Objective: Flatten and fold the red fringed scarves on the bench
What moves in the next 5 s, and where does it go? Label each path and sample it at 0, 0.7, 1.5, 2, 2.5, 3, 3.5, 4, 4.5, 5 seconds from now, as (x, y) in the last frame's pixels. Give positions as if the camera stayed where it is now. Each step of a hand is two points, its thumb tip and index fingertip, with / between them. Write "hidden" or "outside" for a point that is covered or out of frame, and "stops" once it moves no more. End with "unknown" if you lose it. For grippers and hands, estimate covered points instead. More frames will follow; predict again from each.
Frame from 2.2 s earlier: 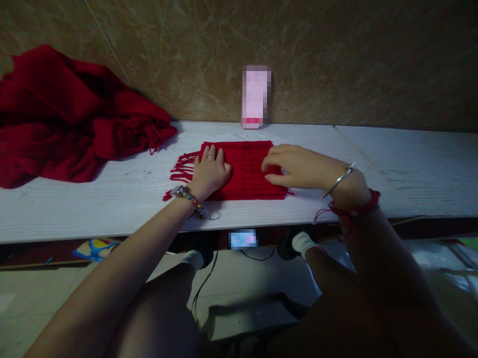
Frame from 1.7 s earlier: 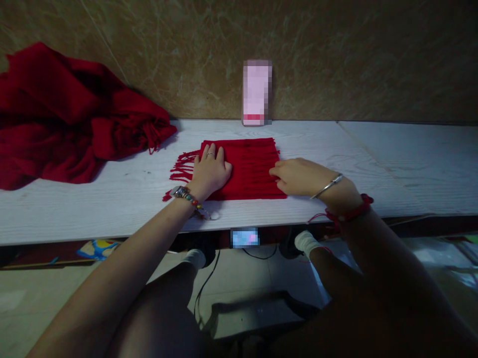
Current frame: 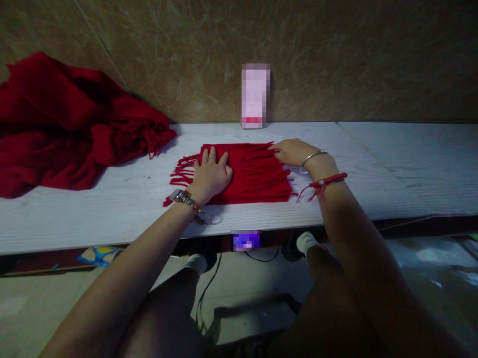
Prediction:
right hand: (274, 155)/(265, 153) (257, 166)/(250, 156) (250, 173)/(243, 160) (270, 166)/(266, 148) (256, 179)/(251, 162) (266, 165)/(263, 144) (258, 178)/(254, 162) (257, 170)/(255, 149) (269, 178)/(264, 161) (246, 182)/(242, 163)

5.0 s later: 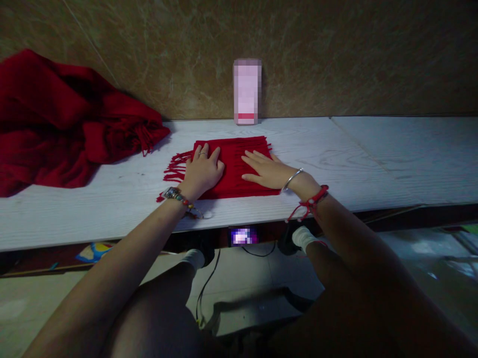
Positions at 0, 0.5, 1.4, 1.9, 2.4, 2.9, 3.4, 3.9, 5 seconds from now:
red fringed scarf: (233, 167) (234, 168) (234, 167) (243, 169) (243, 168) (242, 168) (242, 168) (241, 168) (245, 167)
left hand: (220, 160)/(218, 148) (220, 160)/(218, 148) (219, 160)/(216, 148) (227, 161)/(216, 148) (199, 158)/(202, 153) (199, 165)/(206, 159) (198, 162)/(203, 153) (195, 162)/(200, 152) (192, 161)/(194, 157)
right hand: (239, 177)/(236, 159) (267, 152)/(261, 141) (243, 159)/(246, 139) (252, 168)/(250, 152) (250, 162)/(248, 141) (245, 171)/(240, 156) unknown

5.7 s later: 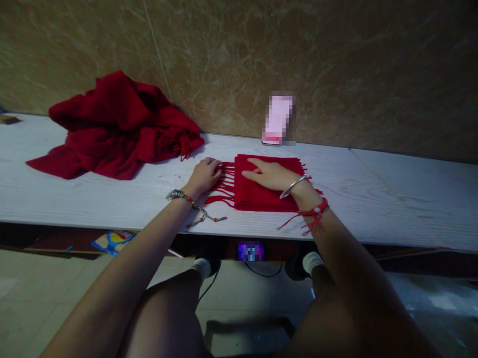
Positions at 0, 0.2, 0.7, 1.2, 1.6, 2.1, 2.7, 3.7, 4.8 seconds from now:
left hand: (219, 170)/(221, 165) (225, 168)/(229, 163) (241, 170)/(244, 166) (239, 170)/(242, 156) (236, 171)/(238, 149) (236, 173)/(239, 156) (237, 170)/(242, 162) (245, 174)/(244, 166) (244, 184)/(248, 176)
right hand: (242, 175)/(244, 162) (276, 171)/(281, 163) (262, 181)/(265, 169) (261, 166)/(261, 158) (271, 167)/(269, 163) (272, 162)/(270, 157) (273, 162)/(269, 162) (276, 160)/(273, 156) (322, 162)/(323, 162)

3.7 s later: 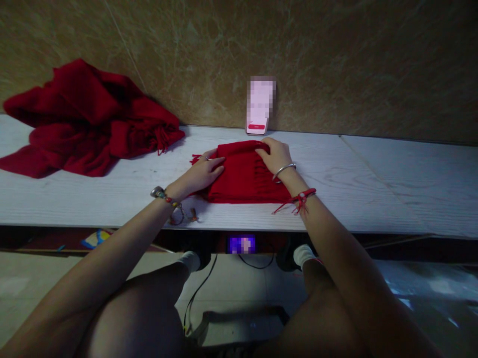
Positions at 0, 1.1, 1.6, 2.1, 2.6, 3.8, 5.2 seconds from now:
red fringed scarf: (245, 173) (253, 173) (214, 177) (201, 176) (183, 178) stops
left hand: (223, 166)/(225, 159) (224, 177)/(230, 168) (151, 183)/(163, 182) (181, 160)/(181, 162) (225, 167)/(226, 158) (236, 182)/(237, 170) (232, 185)/(245, 183)
right hand: (256, 150)/(254, 147) (306, 150)/(307, 150) (294, 151)/(297, 151) (307, 150)/(309, 149) (296, 153)/(294, 147) (303, 192)/(282, 185) (317, 174)/(300, 170)

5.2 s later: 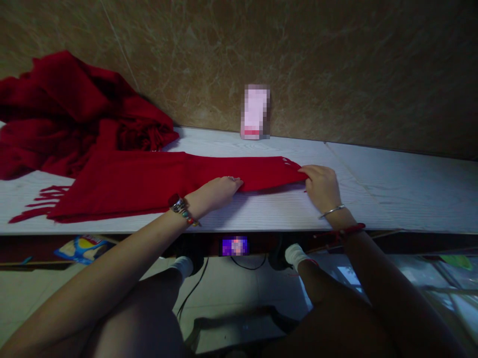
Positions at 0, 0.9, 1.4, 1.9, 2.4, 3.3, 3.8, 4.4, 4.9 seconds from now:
left hand: (229, 187)/(241, 186) (251, 190)/(251, 177) (262, 180)/(253, 167) stops
right hand: (308, 178)/(293, 173) (327, 178)/(311, 177) (287, 164)/(286, 158) (276, 163)/(280, 164) (288, 160)/(287, 160) (319, 176)/(316, 179) (310, 182)/(306, 185) (309, 196)/(305, 199) (320, 196)/(313, 197)

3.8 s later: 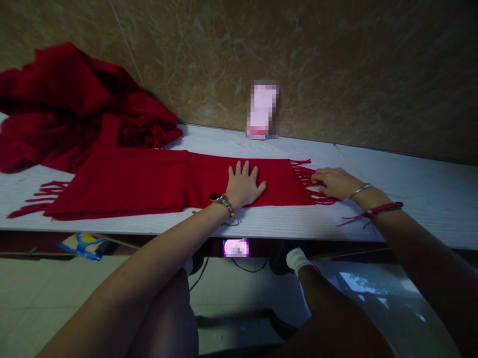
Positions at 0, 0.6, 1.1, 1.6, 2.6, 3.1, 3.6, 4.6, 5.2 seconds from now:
right hand: (317, 186)/(312, 188) (316, 201)/(310, 204) (327, 202)/(319, 202) (346, 208)/(345, 213) (333, 186)/(329, 190) (324, 194)/(321, 199) (306, 180)/(301, 181) (285, 166)/(280, 159) (307, 168)/(304, 162)

